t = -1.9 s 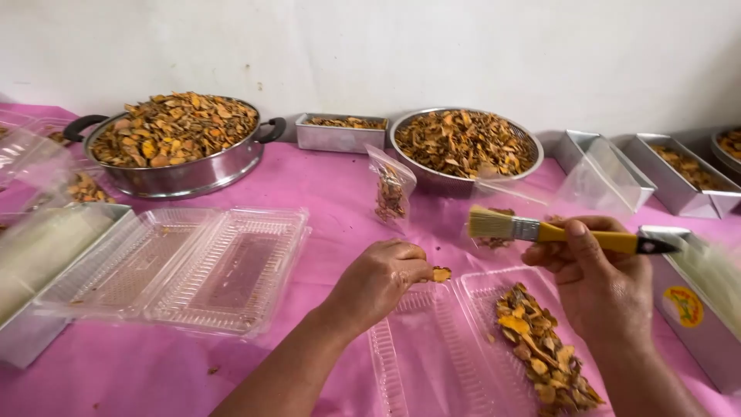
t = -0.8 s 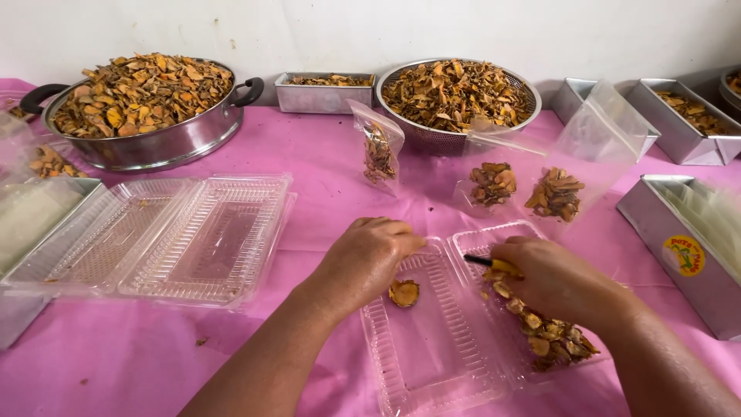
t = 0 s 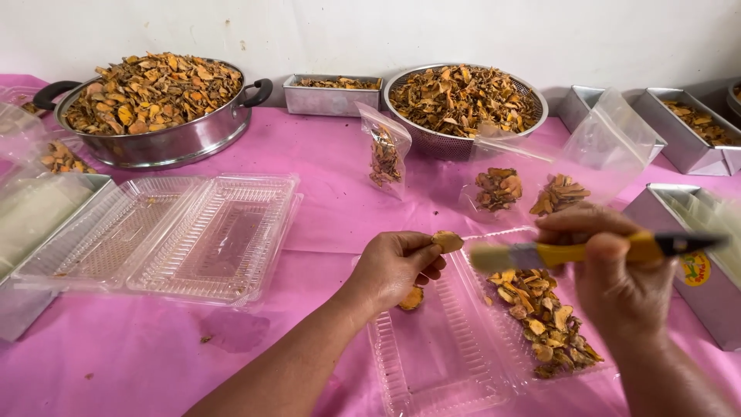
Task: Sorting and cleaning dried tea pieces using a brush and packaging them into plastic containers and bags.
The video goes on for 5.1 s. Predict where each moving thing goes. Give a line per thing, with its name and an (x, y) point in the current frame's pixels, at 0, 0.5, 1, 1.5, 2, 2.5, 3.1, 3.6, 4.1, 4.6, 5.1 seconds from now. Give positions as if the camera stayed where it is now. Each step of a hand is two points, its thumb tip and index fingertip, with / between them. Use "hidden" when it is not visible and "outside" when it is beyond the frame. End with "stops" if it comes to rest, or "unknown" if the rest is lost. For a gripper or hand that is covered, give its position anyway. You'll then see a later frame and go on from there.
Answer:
yellow-handled brush: (591, 250) (545, 255) (564, 233) (562, 264) (567, 271) (564, 251) (516, 312) (519, 294) (498, 288) (543, 258) (550, 240)
clear plastic clamshell container: (484, 321) (484, 321) (484, 321) (484, 321) (493, 303) (478, 301) (438, 308) (456, 319) (448, 295) stops
orange dried tea slice: (447, 241) (443, 230) (452, 255) (419, 293) (526, 315) stops
left hand: (438, 248)/(449, 254) (435, 244)/(440, 234) (439, 258)/(448, 246) (412, 309)/(411, 299) (401, 264)/(403, 248) (381, 259)/(379, 240) (370, 254)/(346, 270) (384, 244)/(392, 240) (394, 271)/(400, 273) (392, 292)/(391, 294) (388, 288)/(401, 288)
right hand: (610, 251)/(552, 237) (511, 247)/(504, 248) (568, 217)/(535, 225) (521, 256)/(488, 231) (514, 264)/(501, 226) (554, 251)/(535, 230) (445, 331)/(445, 282) (497, 298)/(442, 291) (468, 297)/(435, 288) (535, 233)/(510, 222) (560, 212)/(534, 221)

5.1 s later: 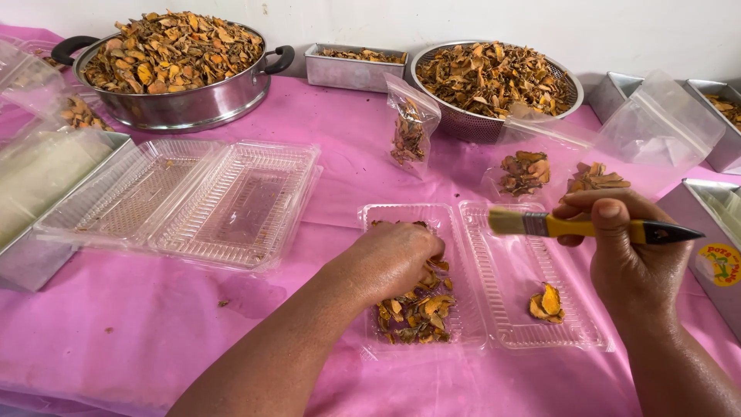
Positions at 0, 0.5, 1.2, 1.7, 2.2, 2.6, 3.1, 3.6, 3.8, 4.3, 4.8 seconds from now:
yellow-handled brush: (588, 228) (582, 219) (554, 234) (595, 203) (567, 218) (562, 220) (563, 223) (564, 223) (563, 226) (510, 253) (552, 218)
dried tea slice: hidden (433, 233) (437, 200) (472, 232) (518, 277) stops
brown dried tea pieces: hidden hidden hidden hidden hidden hidden hidden hidden hidden (414, 223) (432, 215)
left hand: (407, 268)/(420, 269) (431, 225)/(431, 229) (429, 200)/(435, 191) (473, 226)/(476, 227) (373, 260)/(387, 259) (371, 265)/(388, 262) (392, 282)/(403, 275) (385, 249)/(401, 259) (386, 246)/(399, 259) (413, 231)/(419, 230) (422, 218)/(424, 215)
right hand: (604, 198)/(570, 207) (602, 198)/(570, 203) (543, 224)/(541, 221) (599, 184)/(590, 195) (562, 199)/(551, 207) (556, 205)/(547, 206) (559, 205)/(547, 209) (556, 205)/(548, 209) (555, 208)/(548, 213) (503, 257)/(489, 248) (548, 213)/(543, 206)

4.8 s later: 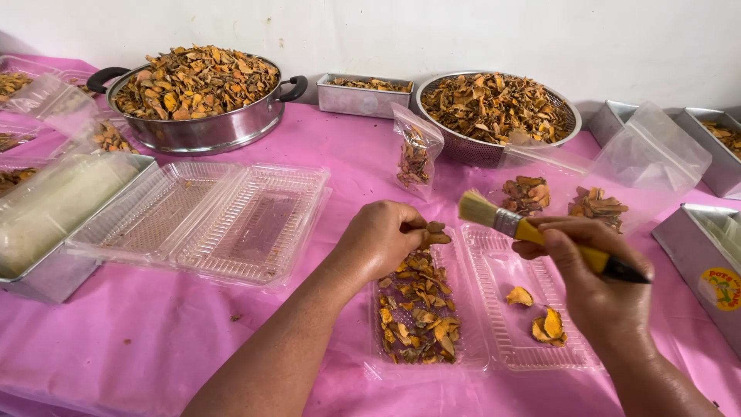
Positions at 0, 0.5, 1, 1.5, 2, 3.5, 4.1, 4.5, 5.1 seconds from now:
yellow-handled brush: (550, 239) (533, 256) (551, 235) (616, 219) (582, 233) (559, 250) (514, 265) (528, 251) (553, 246)
brown dried tea pieces: (435, 234) (446, 223) (453, 215) (508, 291) (499, 319) stops
dried tea slice: hidden hidden hidden hidden hidden (440, 261) (428, 245) (431, 244) (432, 237)
left hand: (426, 237)/(428, 235) (435, 232)/(439, 221) (442, 222)/(447, 214) (503, 292)/(504, 291) (402, 285)/(406, 285) (403, 261)/(416, 275) (420, 250)/(436, 223) (421, 245)/(437, 217) (430, 240)/(436, 211)
right hand: (546, 234)/(541, 227) (541, 246)/(536, 259) (563, 223)/(543, 229) (628, 196)/(622, 208) (573, 215)/(568, 220) (551, 234)/(544, 239) (516, 262)/(507, 254) (524, 246)/(515, 243) (548, 233)/(544, 235)

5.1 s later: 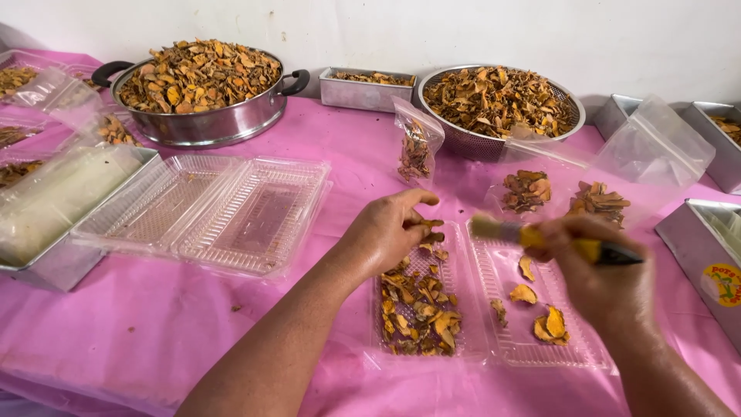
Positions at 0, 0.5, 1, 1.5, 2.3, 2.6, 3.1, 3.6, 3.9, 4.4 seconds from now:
yellow-handled brush: (553, 241) (591, 216) (578, 227) (530, 257) (581, 217) (580, 221) (578, 224) (576, 225) (576, 226) (507, 278)
dried tea slice: (432, 232) (531, 316) (531, 316) hidden hidden hidden hidden hidden hidden hidden
dried tea slice: hidden hidden hidden (438, 253) (532, 301) (532, 301) hidden hidden hidden hidden
dried tea slice: hidden hidden hidden hidden hidden hidden hidden hidden (424, 268) (419, 248)
left hand: (430, 234)/(437, 205) (511, 282)/(523, 278) (375, 281)/(386, 295) (433, 251)/(436, 245) (464, 257)/(502, 264) (419, 290)/(425, 304) (407, 285)/(418, 294) (400, 277)/(416, 291) (423, 280)/(423, 277) (412, 248)/(412, 248)
right hand: (548, 228)/(544, 230) (586, 194)/(582, 205) (573, 209)/(566, 217) (512, 249)/(511, 254) (578, 200)/(577, 209) (574, 203)/(569, 214) (572, 208)/(570, 218) (571, 210)/(568, 219) (569, 208)/(565, 217) (504, 271)/(490, 272)

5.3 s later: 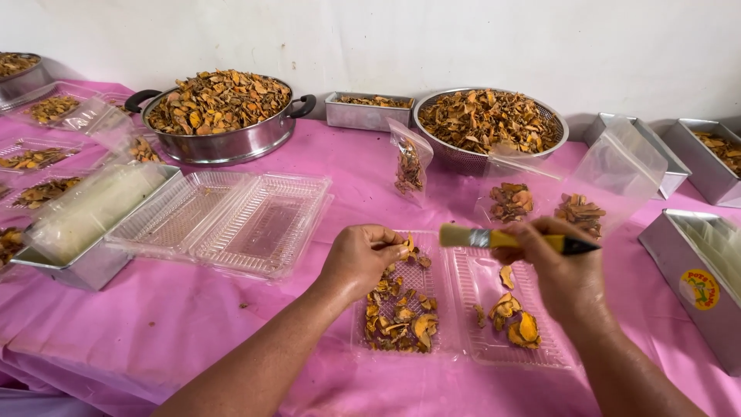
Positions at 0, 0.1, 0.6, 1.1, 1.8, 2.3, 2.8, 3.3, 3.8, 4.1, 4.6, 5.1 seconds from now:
yellow-handled brush: (518, 240) (538, 230) (556, 221) (546, 228) (505, 248) (527, 230) (552, 220) (544, 225) (524, 239) (482, 278) (485, 269) (546, 224)
dried tea slice: (408, 247) (417, 247) (504, 313) hidden hidden hidden hidden hidden hidden hidden hidden hidden
dried tea slice: hidden hidden hidden hidden (416, 254) (426, 264) (492, 302) hidden hidden hidden hidden hidden
dried tea slice: hidden hidden hidden hidden hidden hidden hidden hidden (410, 269) (400, 262) (397, 257) (481, 276)
left hand: (399, 253)/(402, 247) (416, 255)/(416, 249) (464, 275)/(463, 287) (398, 326)/(407, 334) (411, 261)/(412, 244) (425, 268)/(427, 257) (496, 278)/(500, 266) (408, 324)/(417, 325) (413, 273)/(411, 270) (389, 261)/(393, 255) (402, 259)/(403, 250) (489, 266)/(482, 276)
right hand: (513, 226)/(508, 237) (538, 215)/(536, 224) (556, 202)/(552, 210) (545, 209)/(547, 218) (508, 245)/(501, 245) (522, 222)/(524, 224) (554, 203)/(551, 211) (543, 210)/(546, 219) (526, 234)/(518, 234) (470, 273)/(471, 280) (468, 271)/(466, 267) (541, 211)/(540, 219)

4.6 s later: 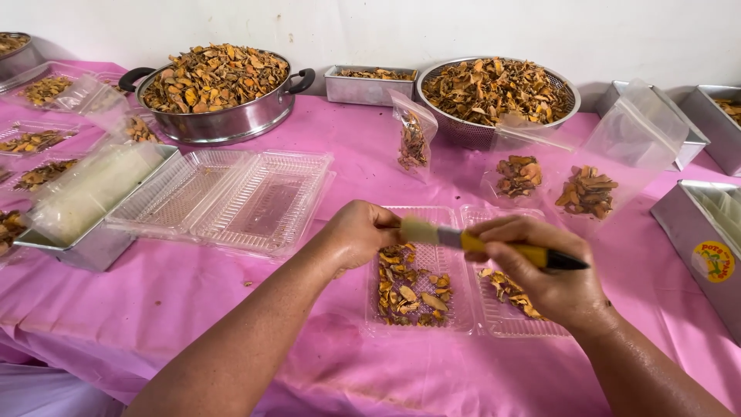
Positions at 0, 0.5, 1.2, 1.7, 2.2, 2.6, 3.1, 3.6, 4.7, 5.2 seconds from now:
yellow-handled brush: (492, 244) (557, 198) (545, 205) (516, 226) (501, 230) (497, 233) (556, 197) (550, 203) (486, 250) (522, 229)
dried tea slice: (402, 234) (488, 251) (510, 253) (510, 253) hidden hidden hidden hidden hidden hidden
dried tea slice: hidden hidden hidden (409, 239) (414, 238) (399, 229) (509, 252) hidden hidden hidden
left hand: (407, 237)/(407, 228) (496, 242)/(489, 252) (416, 296)/(432, 308) (418, 250)/(419, 248) (413, 249)/(415, 244) (411, 238)/(410, 235) (487, 244)/(489, 256) (431, 307)/(411, 291) (415, 236)/(413, 218) (412, 226)/(412, 214)
right hand: (475, 247)/(473, 242) (551, 184)/(550, 193) (535, 194)/(534, 199) (514, 220)/(504, 218) (489, 229)/(484, 225) (495, 238)/(487, 229) (557, 183)/(548, 186) (548, 188)/(544, 195) (472, 240)/(468, 244) (516, 219)/(508, 223)

